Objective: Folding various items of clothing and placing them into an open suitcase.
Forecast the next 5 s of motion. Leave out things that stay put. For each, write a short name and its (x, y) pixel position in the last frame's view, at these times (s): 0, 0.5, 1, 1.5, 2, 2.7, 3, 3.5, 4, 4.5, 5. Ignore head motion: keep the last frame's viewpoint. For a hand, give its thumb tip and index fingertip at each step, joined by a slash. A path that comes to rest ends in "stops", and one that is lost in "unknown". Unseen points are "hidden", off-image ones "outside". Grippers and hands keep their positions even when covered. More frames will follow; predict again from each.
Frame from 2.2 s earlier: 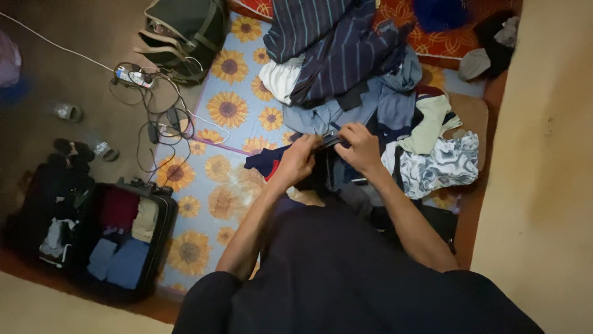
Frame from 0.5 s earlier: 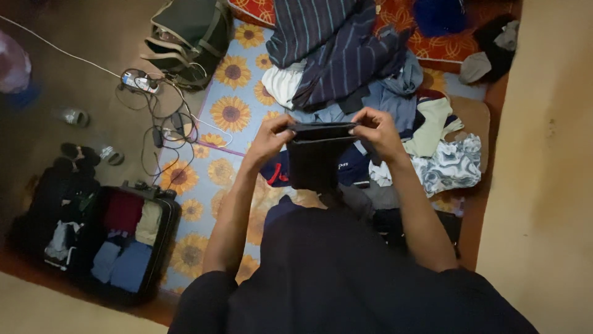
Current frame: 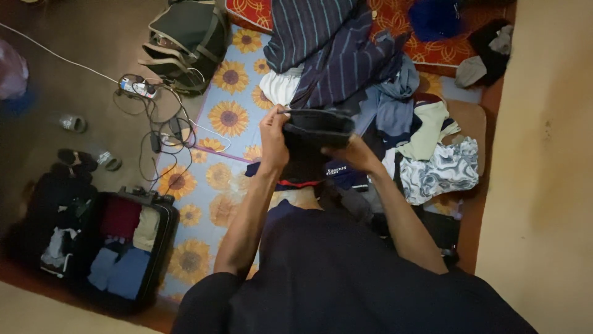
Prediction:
black trousers: (312, 144) (316, 128) (313, 138) (321, 141) (319, 143) (326, 140) (335, 140) (352, 139) (352, 142) (347, 143) (335, 142)
left hand: (288, 116)/(288, 122) (300, 149)/(298, 144) (293, 134)/(295, 122) (302, 135)/(308, 132) (295, 133)/(300, 129) (304, 132)/(311, 126) (314, 132)/(314, 133) (337, 125)/(331, 146) (339, 141)/(319, 156) (330, 142)/(309, 153) (309, 151)/(298, 130)
right hand: (325, 152)/(325, 139) (338, 121)/(334, 124) (333, 134)/(327, 135) (334, 146)/(333, 139) (340, 148)/(335, 138) (351, 135)/(350, 133) (365, 114)/(359, 108) (383, 108)/(377, 108) (393, 119)/(397, 109) (373, 130)/(376, 108) (363, 121)/(365, 114)

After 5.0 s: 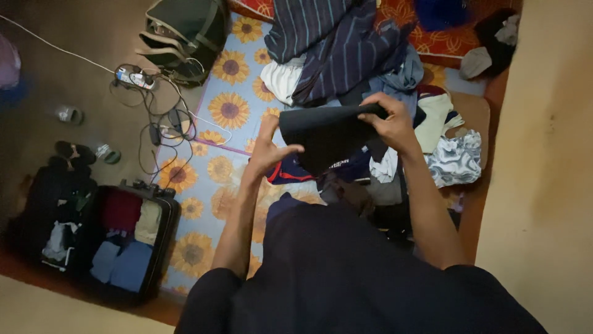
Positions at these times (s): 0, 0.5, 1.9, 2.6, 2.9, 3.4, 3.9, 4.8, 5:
black trousers: (330, 136) (339, 136) (312, 149) (314, 140) (321, 148) (300, 148) (309, 140) stops
left hand: (303, 147)/(292, 125) (316, 153)/(315, 135) (282, 148)/(280, 131) (284, 148)/(277, 120) (294, 149)/(289, 136) (296, 125)/(294, 126) (321, 165)/(312, 133) (307, 145)/(302, 135) (296, 141)/(297, 138)
right hand: (359, 116)/(361, 108) (371, 101)/(375, 100) (344, 131)/(337, 131) (347, 124)/(343, 117) (351, 114)/(346, 111) (304, 160)/(313, 145) (327, 140)/(321, 137) (309, 131)/(314, 124) (315, 130)/(317, 126)

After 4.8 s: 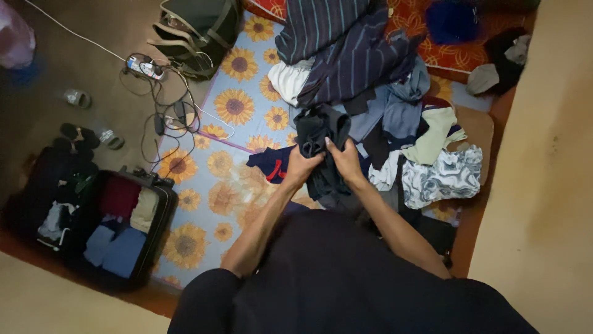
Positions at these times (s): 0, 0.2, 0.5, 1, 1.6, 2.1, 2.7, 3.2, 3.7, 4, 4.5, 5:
black trousers: (322, 147) (322, 148) (322, 144) (319, 145) (320, 136) (321, 145) (322, 139) (321, 141) (327, 138) (321, 133) (326, 147) (328, 141)
left hand: (324, 153)/(319, 144) (313, 149)/(313, 145) (296, 139)/(299, 139) (303, 136)/(308, 135) (308, 146)/(317, 137) (300, 135)/(312, 137) (307, 139)/(313, 147) (313, 146)/(313, 143) (307, 146)/(315, 151) (316, 145)/(320, 140) (314, 151)/(315, 145) (331, 156)/(325, 146)
right hand: (327, 140)/(332, 133) (333, 139)/(334, 135) (353, 138)/(353, 130) (334, 145)/(336, 147) (312, 149)/(325, 128) (330, 145)/(333, 138) (329, 139)/(327, 134) (325, 146)/(327, 138) (332, 145)/(336, 137) (324, 149)/(323, 143) (343, 137)/(341, 137) (343, 141)/(341, 139)

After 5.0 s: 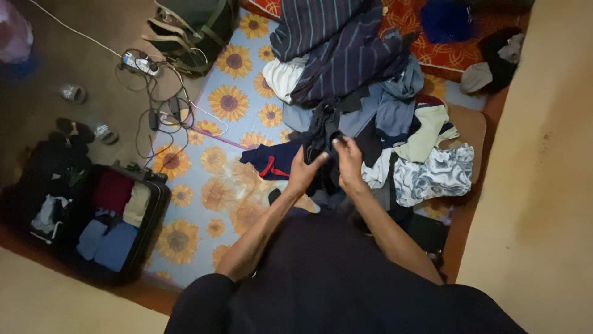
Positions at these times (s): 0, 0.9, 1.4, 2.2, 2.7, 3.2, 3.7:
black trousers: (322, 139) (315, 129) (308, 154) (308, 203) (285, 210) (268, 227) (240, 227)
left hand: (325, 154)/(319, 143) (310, 150)/(307, 136) (294, 157)/(291, 151) (281, 195)/(277, 184) (253, 215)/(254, 213) (240, 244)/(241, 237) (217, 261)/(219, 254)
right hand: (337, 139)/(335, 137) (311, 160)/(321, 133) (316, 171)/(310, 160) (332, 169)/(328, 174) (309, 211)/(306, 186) (289, 219)/(285, 201) (267, 174)/(262, 192)

